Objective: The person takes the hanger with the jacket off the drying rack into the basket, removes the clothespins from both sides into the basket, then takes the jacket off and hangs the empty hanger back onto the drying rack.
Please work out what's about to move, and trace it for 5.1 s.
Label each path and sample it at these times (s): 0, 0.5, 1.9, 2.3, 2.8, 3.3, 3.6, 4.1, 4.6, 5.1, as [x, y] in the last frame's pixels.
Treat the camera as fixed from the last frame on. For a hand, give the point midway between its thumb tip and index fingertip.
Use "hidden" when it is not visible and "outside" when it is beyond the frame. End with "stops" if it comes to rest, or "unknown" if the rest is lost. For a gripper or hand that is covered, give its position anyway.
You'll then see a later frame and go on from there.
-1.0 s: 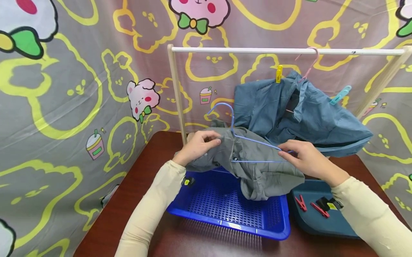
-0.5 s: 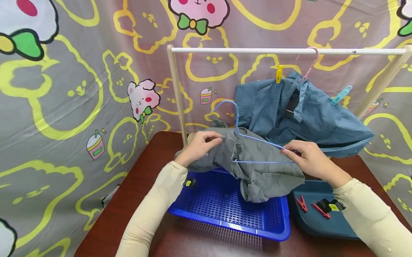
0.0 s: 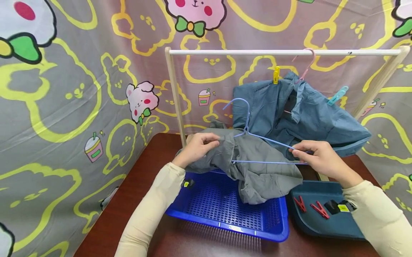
light blue wire hanger: [248, 142] [256, 142] [272, 139] [280, 132] [278, 123] [267, 123] [264, 123] [264, 124] [263, 126] [261, 127]
grey jacket: [242, 163] [241, 164] [240, 166] [240, 167] [240, 168] [239, 170] [238, 171] stops
left hand: [220, 142] [214, 146] [203, 153] [201, 158] [216, 168] [230, 192] [234, 202] [231, 173] [191, 118] [172, 102]
right hand: [293, 152] [302, 152] [321, 148] [330, 142] [324, 138] [311, 137] [308, 136] [308, 137] stops

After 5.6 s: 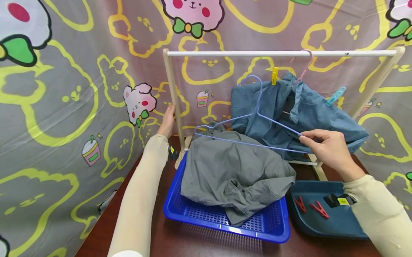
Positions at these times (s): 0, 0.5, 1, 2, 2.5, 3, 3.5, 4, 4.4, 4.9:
light blue wire hanger: [256, 126] [251, 118] [241, 104] [224, 95] [221, 93] [214, 98] [204, 97] [194, 97] [189, 97] [187, 98]
right hand: [301, 136] [296, 128] [284, 117] [261, 105] [256, 103] [248, 107] [235, 109] [223, 110] [217, 110] [221, 117]

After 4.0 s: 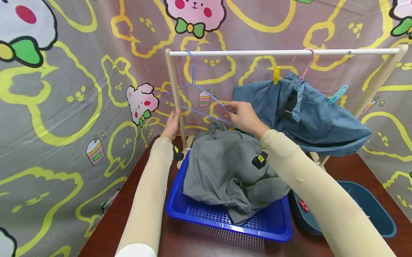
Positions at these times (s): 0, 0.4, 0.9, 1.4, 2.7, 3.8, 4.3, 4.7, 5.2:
grey jacket: [236, 171] [236, 171] [236, 171] [236, 171] [236, 172] [227, 174] stops
left hand: [179, 110] [179, 110] [179, 110] [180, 134] [188, 162] [188, 161] [191, 145] [219, 138] [220, 149]
right hand: [225, 109] [219, 110] [223, 117] [250, 136] [276, 159] [254, 193] [258, 200] [255, 203] [247, 200]

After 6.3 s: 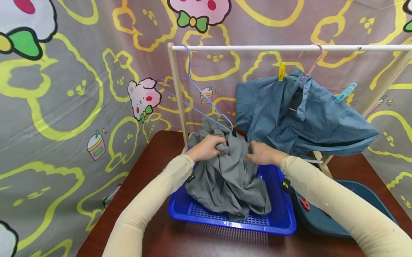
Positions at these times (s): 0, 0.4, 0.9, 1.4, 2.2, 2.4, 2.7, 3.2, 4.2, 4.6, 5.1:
grey jacket: [228, 171] [229, 173] [228, 173] [227, 173] [228, 174] [227, 175] [229, 176] [229, 177] [230, 179] stops
left hand: [225, 151] [228, 170] [199, 148] [193, 149] [192, 147] [191, 146] [193, 141] [206, 133] [211, 163] [213, 176] [203, 141]
right hand: [247, 150] [241, 147] [243, 154] [246, 150] [252, 189] [253, 195] [253, 203] [250, 206] [249, 148] [239, 161] [232, 176]

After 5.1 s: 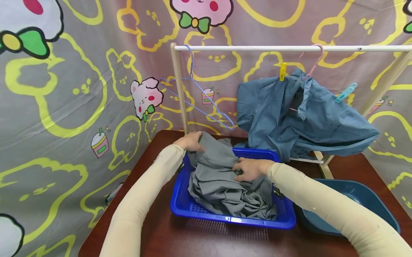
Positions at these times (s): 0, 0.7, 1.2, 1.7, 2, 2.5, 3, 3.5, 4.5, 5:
grey jacket: [229, 180] [229, 181] [230, 183] [230, 184] [232, 184] [232, 184] [233, 184] [233, 188] stops
left hand: [205, 141] [208, 146] [211, 178] [211, 183] [210, 182] [209, 167] [233, 164] [212, 180] [218, 192] [218, 192]
right hand: [233, 175] [233, 175] [230, 150] [233, 149] [237, 155] [244, 183] [243, 196] [256, 184] [235, 189] [234, 187]

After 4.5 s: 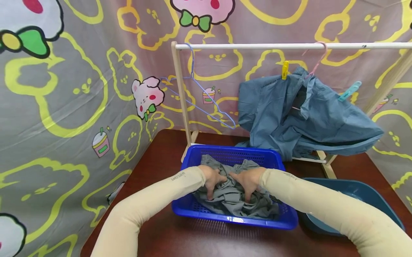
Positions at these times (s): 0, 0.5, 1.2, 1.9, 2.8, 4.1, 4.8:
left hand: [219, 192] [219, 191] [213, 151] [183, 111] [185, 107] stops
right hand: [236, 188] [236, 187] [250, 172] [283, 159] [365, 108] [354, 118] [355, 112]

